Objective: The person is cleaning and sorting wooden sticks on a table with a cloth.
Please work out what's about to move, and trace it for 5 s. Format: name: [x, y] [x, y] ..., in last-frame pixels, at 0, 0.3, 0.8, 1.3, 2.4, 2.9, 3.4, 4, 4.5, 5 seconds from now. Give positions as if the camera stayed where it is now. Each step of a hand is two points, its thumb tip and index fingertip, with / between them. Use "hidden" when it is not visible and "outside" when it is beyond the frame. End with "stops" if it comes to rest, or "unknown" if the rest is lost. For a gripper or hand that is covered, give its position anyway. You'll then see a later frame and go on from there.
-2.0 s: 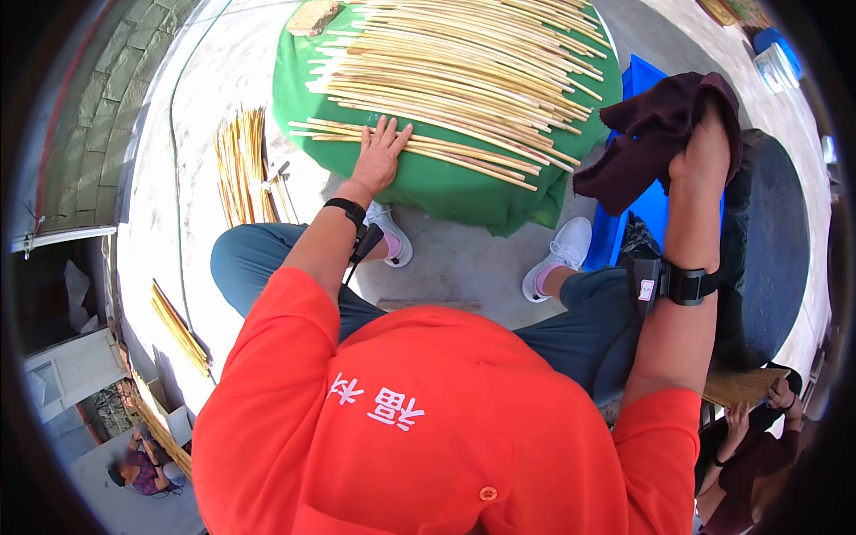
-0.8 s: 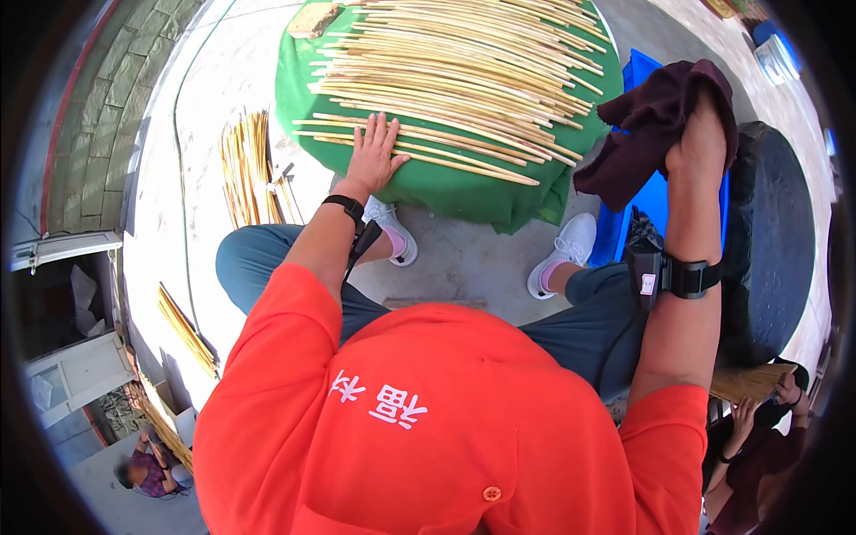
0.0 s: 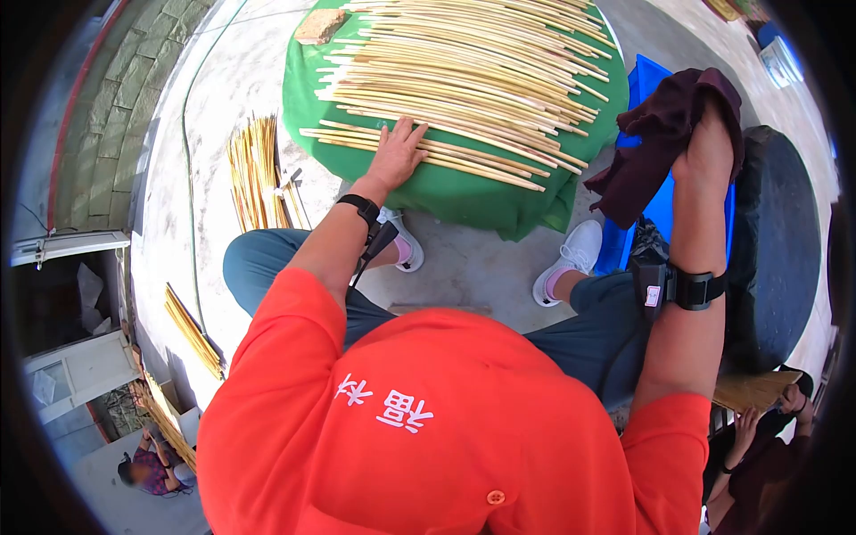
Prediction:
dark maroon cloth: [662, 130] [666, 131] [673, 130] [671, 131] [667, 126] [663, 126] [658, 120] [618, 103] [664, 103] [729, 94]
pair of wooden sticks: hidden [449, 132] [454, 130] [450, 127] [453, 129] [451, 128] [449, 128] [564, 40] [627, 112] [400, 56]
left hand: [420, 147]/[426, 123] [417, 123]/[423, 116] [419, 115]/[425, 113] [423, 125]/[423, 120] [400, 152]/[400, 149] [415, 115]/[420, 115] [411, 116]/[417, 112] [526, 70]/[527, 81] [543, 172]/[523, 166] [380, 141]/[388, 157]
right hand: [702, 80]/[694, 73] [705, 84]/[699, 79] [713, 82]/[703, 75] [712, 82]/[703, 73] [704, 75]/[695, 67] [702, 77]/[690, 70] [695, 73]/[683, 66] [611, 74]/[597, 62] [678, 66]/[671, 62] [765, 92]/[734, 47]

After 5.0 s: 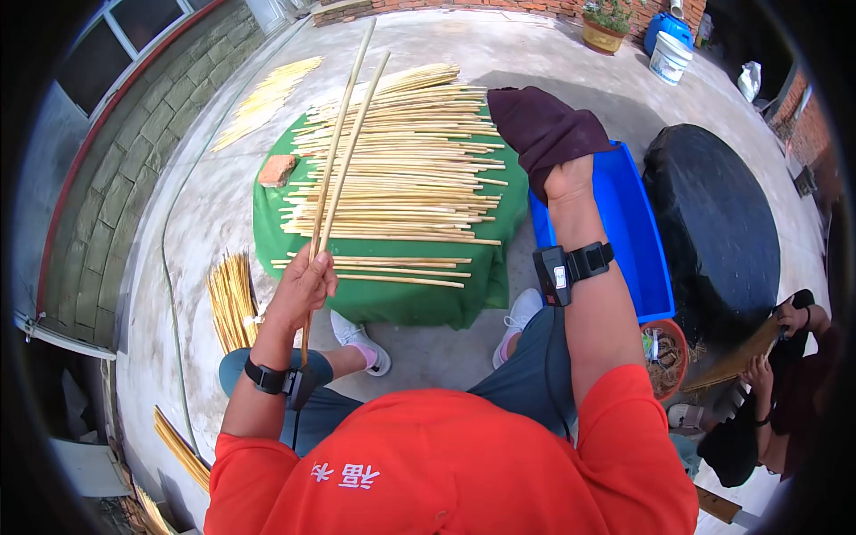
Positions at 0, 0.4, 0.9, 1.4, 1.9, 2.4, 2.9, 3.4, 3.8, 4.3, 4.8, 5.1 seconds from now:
dark maroon cloth: [546, 130] [449, 203] [559, 129] [449, 191] [442, 239] [449, 223] [511, 171] [529, 176] [502, 186] stops
pair of wooden sticks: [329, 194] [454, 180] [380, 214] [462, 153] [391, 261] [355, 249] [308, 232] [375, 256] [359, 255] [366, 261] stops
left hand: [326, 249]/[333, 260] [440, 218]/[446, 239] [364, 268]/[366, 280] [432, 258]/[433, 246] [397, 262]/[384, 226] [319, 261]/[306, 260] [270, 261]/[262, 259] [345, 263]/[343, 260] [344, 257]/[344, 255] [336, 260]/[345, 248] [378, 273]/[368, 247] [384, 279]/[368, 249]
right hand: [573, 107]/[536, 94] [445, 179]/[440, 180] [572, 106]/[553, 101] [455, 176]/[450, 165] [411, 257]/[413, 243] [433, 226]/[428, 220] [513, 145]/[508, 136] [523, 142]/[523, 138] [510, 142]/[499, 152] [506, 147]/[498, 158] [496, 153]/[502, 154] [494, 158]/[501, 156]

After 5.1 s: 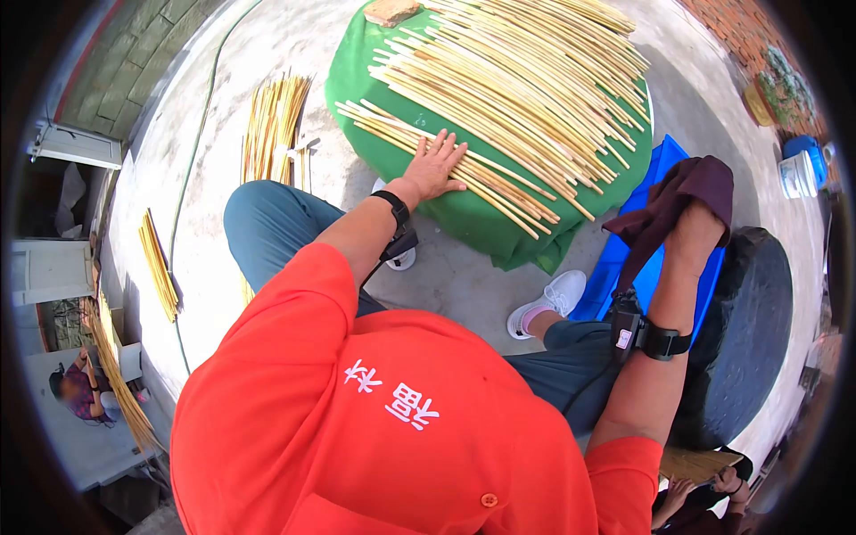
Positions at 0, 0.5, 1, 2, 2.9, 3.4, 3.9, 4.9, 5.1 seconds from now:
dark maroon cloth: [669, 201] [674, 202] [672, 198] [674, 194] [683, 193] [642, 183] [681, 184] [641, 184] [682, 190]
pair of wooden sticks: hidden hidden hidden [487, 136] [483, 118] [623, 161] [648, 198] [663, 159] [672, 183]
left hand: [464, 183]/[464, 141] [473, 183]/[470, 143] [467, 173]/[464, 140] [468, 142]/[476, 123] [474, 114]/[475, 112] [621, 181]/[613, 195] [587, 244]/[578, 254] [588, 196]/[582, 183] [576, 207]/[559, 199]
right hand: [681, 170]/[684, 172] [685, 173]/[687, 178] [685, 167]/[685, 169] [683, 175]/[686, 160] [687, 169]/[694, 165] [635, 154]/[618, 155] [705, 155]/[684, 150] [647, 160]/[652, 162] [699, 165]/[702, 169]

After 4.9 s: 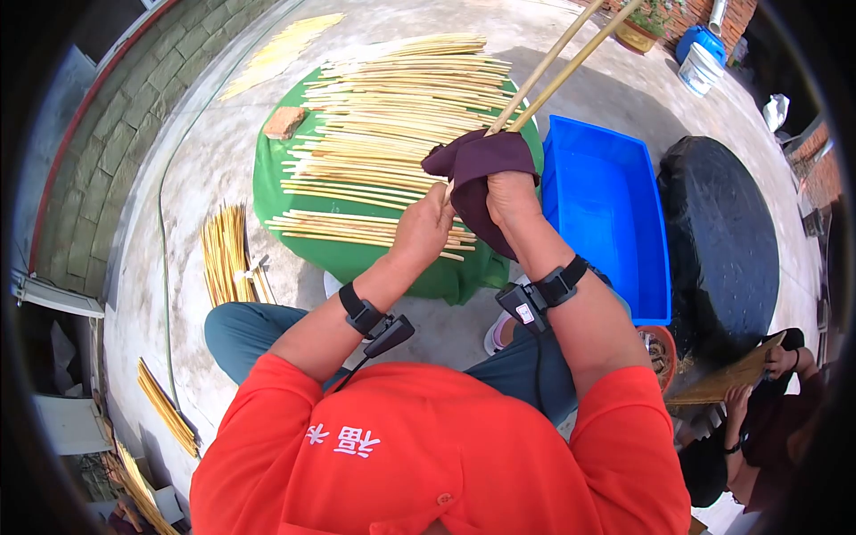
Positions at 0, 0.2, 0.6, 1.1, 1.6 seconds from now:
dark maroon cloth: [479, 166] [518, 148] [552, 133] [538, 134] [532, 136]
pair of wooden sticks: [492, 136] [511, 149] [524, 153] [516, 161] [509, 165]
left hand: [454, 201]/[446, 194] [451, 215]/[437, 216] [443, 235]/[438, 227] [480, 202]/[489, 204] [471, 195]/[483, 212]
right hand: [472, 146]/[478, 145] [520, 119]/[525, 120] [564, 105]/[545, 103] [538, 112]/[536, 111] [535, 111]/[533, 110]

